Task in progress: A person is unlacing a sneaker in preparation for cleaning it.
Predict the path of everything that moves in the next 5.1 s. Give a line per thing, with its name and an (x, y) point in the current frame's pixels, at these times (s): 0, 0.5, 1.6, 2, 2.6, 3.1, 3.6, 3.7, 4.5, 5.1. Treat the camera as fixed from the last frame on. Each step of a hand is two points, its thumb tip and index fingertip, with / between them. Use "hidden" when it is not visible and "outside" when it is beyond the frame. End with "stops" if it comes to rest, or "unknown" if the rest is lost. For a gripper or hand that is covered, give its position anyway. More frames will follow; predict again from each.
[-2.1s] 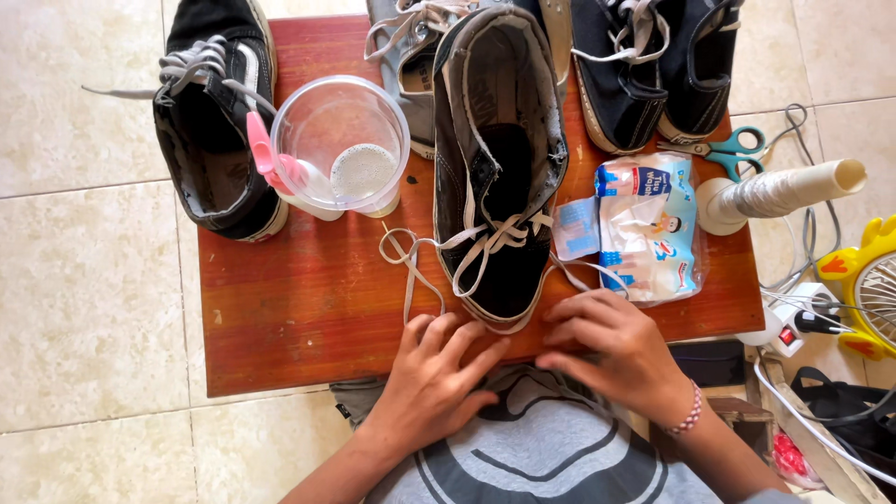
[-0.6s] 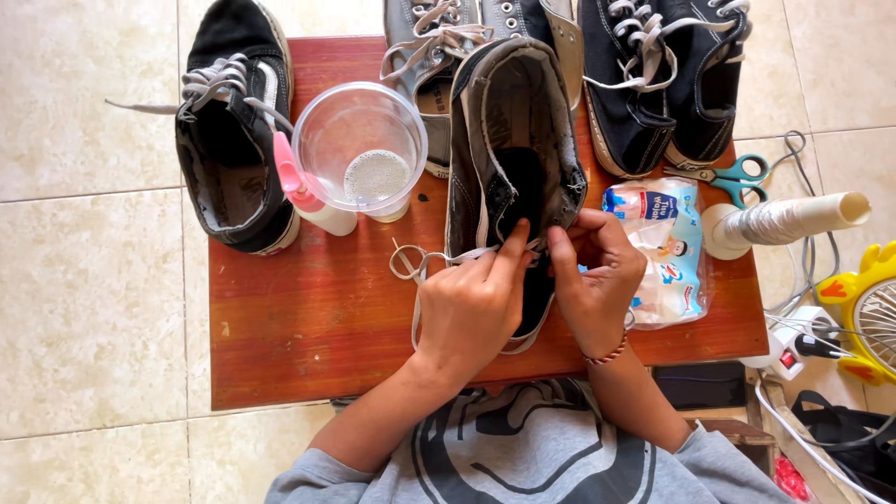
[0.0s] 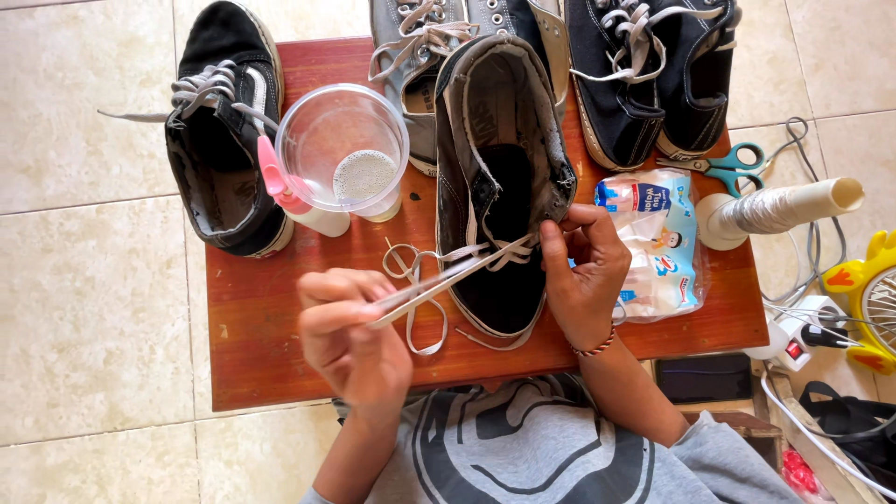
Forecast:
white shoelace: (455, 273) (465, 252) (509, 256) (505, 258) (476, 246) (503, 248) (458, 277) stops
blue and white tissue pack: (650, 245) (650, 245) (650, 245) (650, 245) (650, 245) (650, 245) (650, 245) (650, 245) (668, 250) (693, 240)
cone of white thread: (774, 210) (774, 210) (774, 210) (774, 210) (774, 210) (774, 210) (774, 210) (774, 210) (785, 223) (732, 233)
left hand: (359, 331)/(378, 315) (525, 260)/(520, 233) (551, 288)/(505, 225) (483, 244)/(507, 245) (476, 285)/(472, 260) (486, 244)/(508, 246) (357, 322)/(365, 329) (366, 328)/(364, 341) (617, 320)/(650, 278) (658, 319)/(680, 270)
right hand: (552, 222)/(555, 217) (551, 222)/(557, 217) (546, 222)/(554, 216) (547, 222)/(555, 218) (549, 221)/(557, 217) (549, 220)/(555, 218) (548, 221)/(557, 217) (545, 223)/(559, 221) (756, 228)/(874, 218) (706, 239)/(762, 226)

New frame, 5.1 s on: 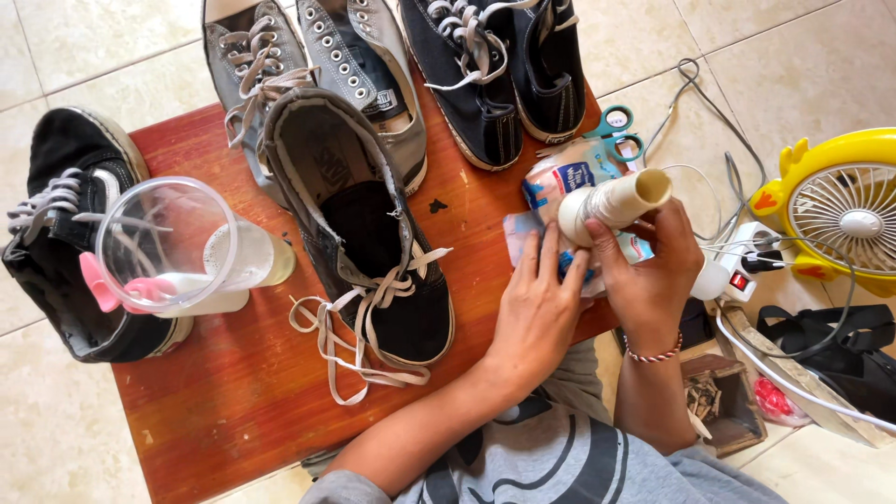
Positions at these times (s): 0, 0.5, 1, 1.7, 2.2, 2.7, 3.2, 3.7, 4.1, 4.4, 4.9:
white shoelace: (358, 319) (358, 319) (402, 277) (381, 295) (377, 292) (380, 288) (367, 323) (387, 302) (410, 277) (403, 282) (404, 281)
cone of white thread: (613, 203) (632, 194) stops
left hand: (582, 298)/(582, 248) (551, 315)/(568, 280) (394, 305)/(379, 295) (335, 323)/(341, 318) (335, 315)/(323, 319) (359, 317)/(342, 309) (295, 356)/(296, 350) (350, 305)/(359, 277) (359, 303)/(355, 283) stops
right hand: (590, 217)/(634, 192) (598, 205)/(661, 172) (506, 264)/(533, 240) (408, 264)/(417, 242) (396, 271)/(397, 259) (402, 269)/(409, 258) (427, 250)/(437, 250) (389, 282)/(388, 274) (449, 268)/(451, 276) (411, 299)/(409, 271) (403, 293)/(400, 294)

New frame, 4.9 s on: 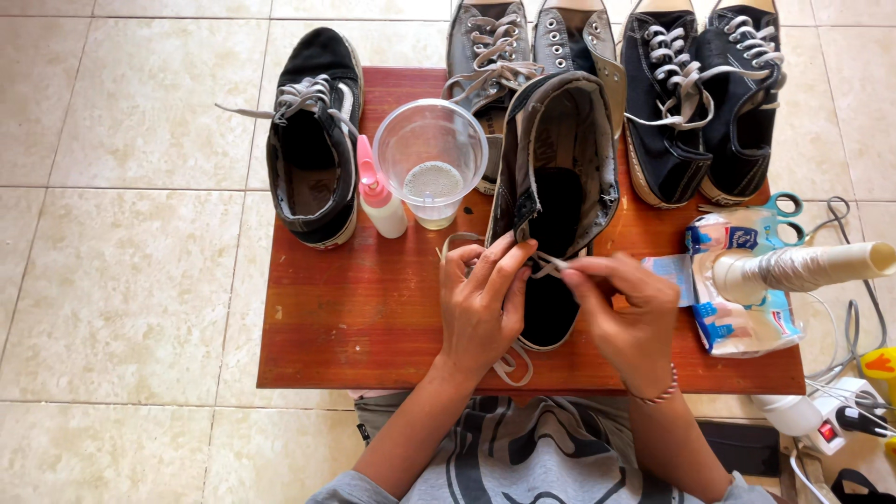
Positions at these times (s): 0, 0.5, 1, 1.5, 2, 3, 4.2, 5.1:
white shoelace: (546, 265) (555, 271) (536, 260) (579, 268) (538, 255) (561, 263) (596, 286) (552, 261)
left hand: (526, 264)/(536, 242) (523, 263)/(533, 238) (522, 262)/(534, 236) (519, 261)/(534, 238) (524, 263)/(538, 239) (525, 263)/(539, 239) (519, 264)/(531, 243) (553, 265)/(560, 254)
right hand: (563, 268)/(564, 266) (618, 262)/(626, 250) (551, 259)/(546, 253) (733, 271)/(735, 268) (547, 263)/(542, 248) (603, 260)/(597, 254) (681, 274)/(677, 281) (568, 255)/(567, 243)

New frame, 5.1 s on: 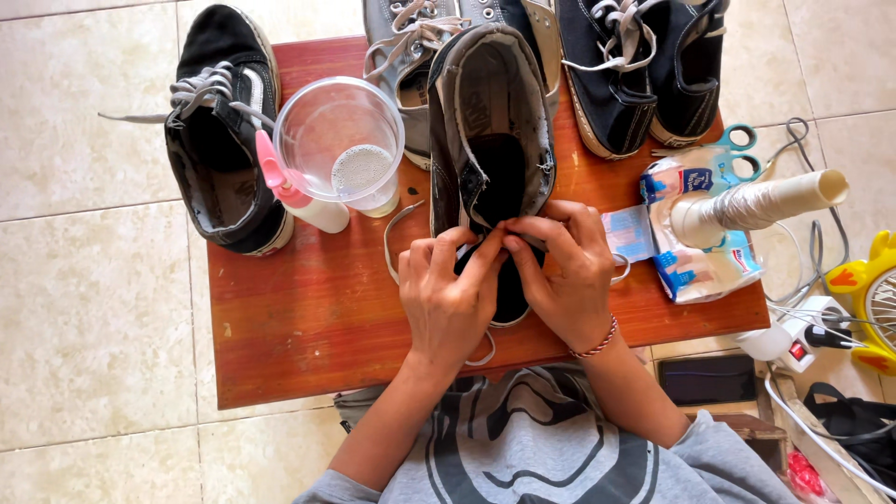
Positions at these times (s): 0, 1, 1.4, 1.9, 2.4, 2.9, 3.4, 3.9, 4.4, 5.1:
white shoelace: (497, 241) (506, 243) (466, 261) (480, 265) (463, 273) (488, 257) (500, 242) (476, 266) (497, 245) (420, 273)
left hand: (498, 245)/(503, 233) (509, 241)/(510, 225) (436, 267)/(445, 274) (522, 253)/(518, 232) (431, 281)/(445, 285) (508, 244)/(516, 241) (493, 238)/(497, 237) (451, 268)/(449, 258) (493, 241)/(495, 241) (512, 257)/(509, 237)
right hand: (512, 232)/(510, 219) (521, 226)/(531, 226) stops

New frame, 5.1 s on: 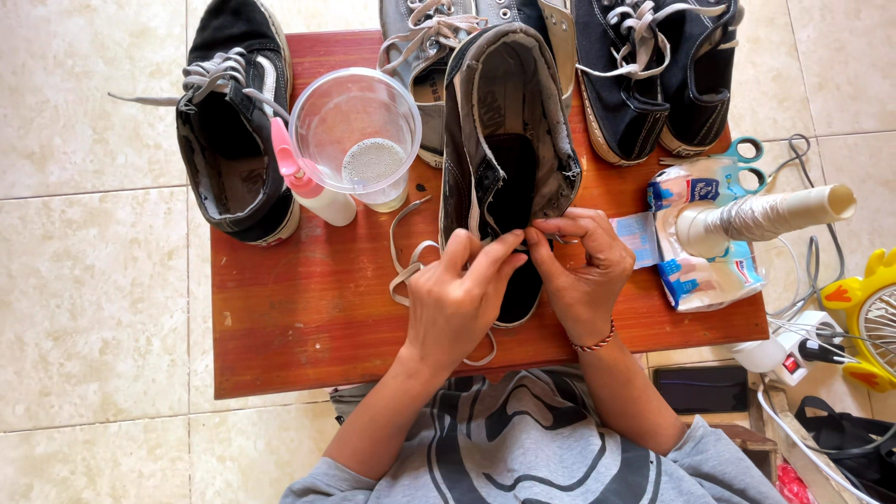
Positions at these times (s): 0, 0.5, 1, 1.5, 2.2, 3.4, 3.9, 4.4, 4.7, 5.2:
white shoelace: (427, 266) (472, 255) (487, 288) (496, 243) (526, 251) (503, 255) (552, 254) (508, 259) (587, 283) (564, 281)
left hand: (520, 254)/(518, 234) (453, 239)/(460, 241) (487, 265)/(490, 228) (507, 268)/(490, 223) (507, 271)/(472, 231) (503, 275)/(477, 226) (505, 268)/(473, 229) (506, 268)/(474, 228) (506, 269)/(471, 228) (507, 272)/(478, 225)
right hand: (530, 227)/(540, 225) (530, 226)/(540, 225) (511, 236)/(515, 222) (518, 241)/(521, 238) (709, 263)/(690, 265) (552, 276)/(569, 312) (814, 271)/(709, 325) (525, 272)/(567, 299) (716, 311)/(712, 354) (648, 229)/(622, 258)

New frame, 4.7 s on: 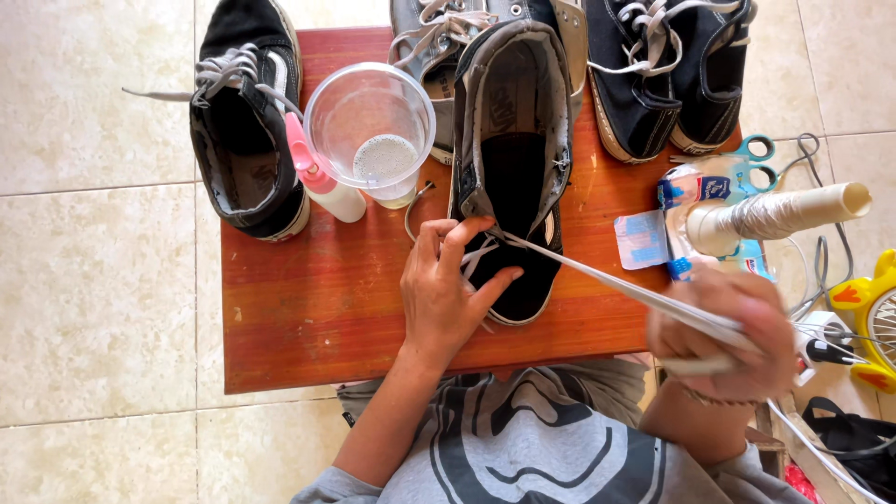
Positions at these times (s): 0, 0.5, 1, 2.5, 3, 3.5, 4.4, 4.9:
white shoelace: (602, 277) (578, 276) (536, 254) (641, 301) (558, 269) (562, 261) (580, 257) (505, 244)
left hand: (517, 265)/(483, 223) (518, 267)/(490, 220) (516, 267)/(491, 220) (536, 260)/(537, 243) (524, 256)/(532, 247) (515, 274)/(523, 240) (515, 280)/(496, 238) (342, 230)/(276, 213)
right hand: (734, 305)/(729, 348) (664, 223)/(636, 253) (527, 261)/(562, 260) (774, 255)/(732, 294) (520, 258)/(518, 232) (528, 241)/(524, 240) (571, 226)/(575, 260) (457, 221)/(470, 173)

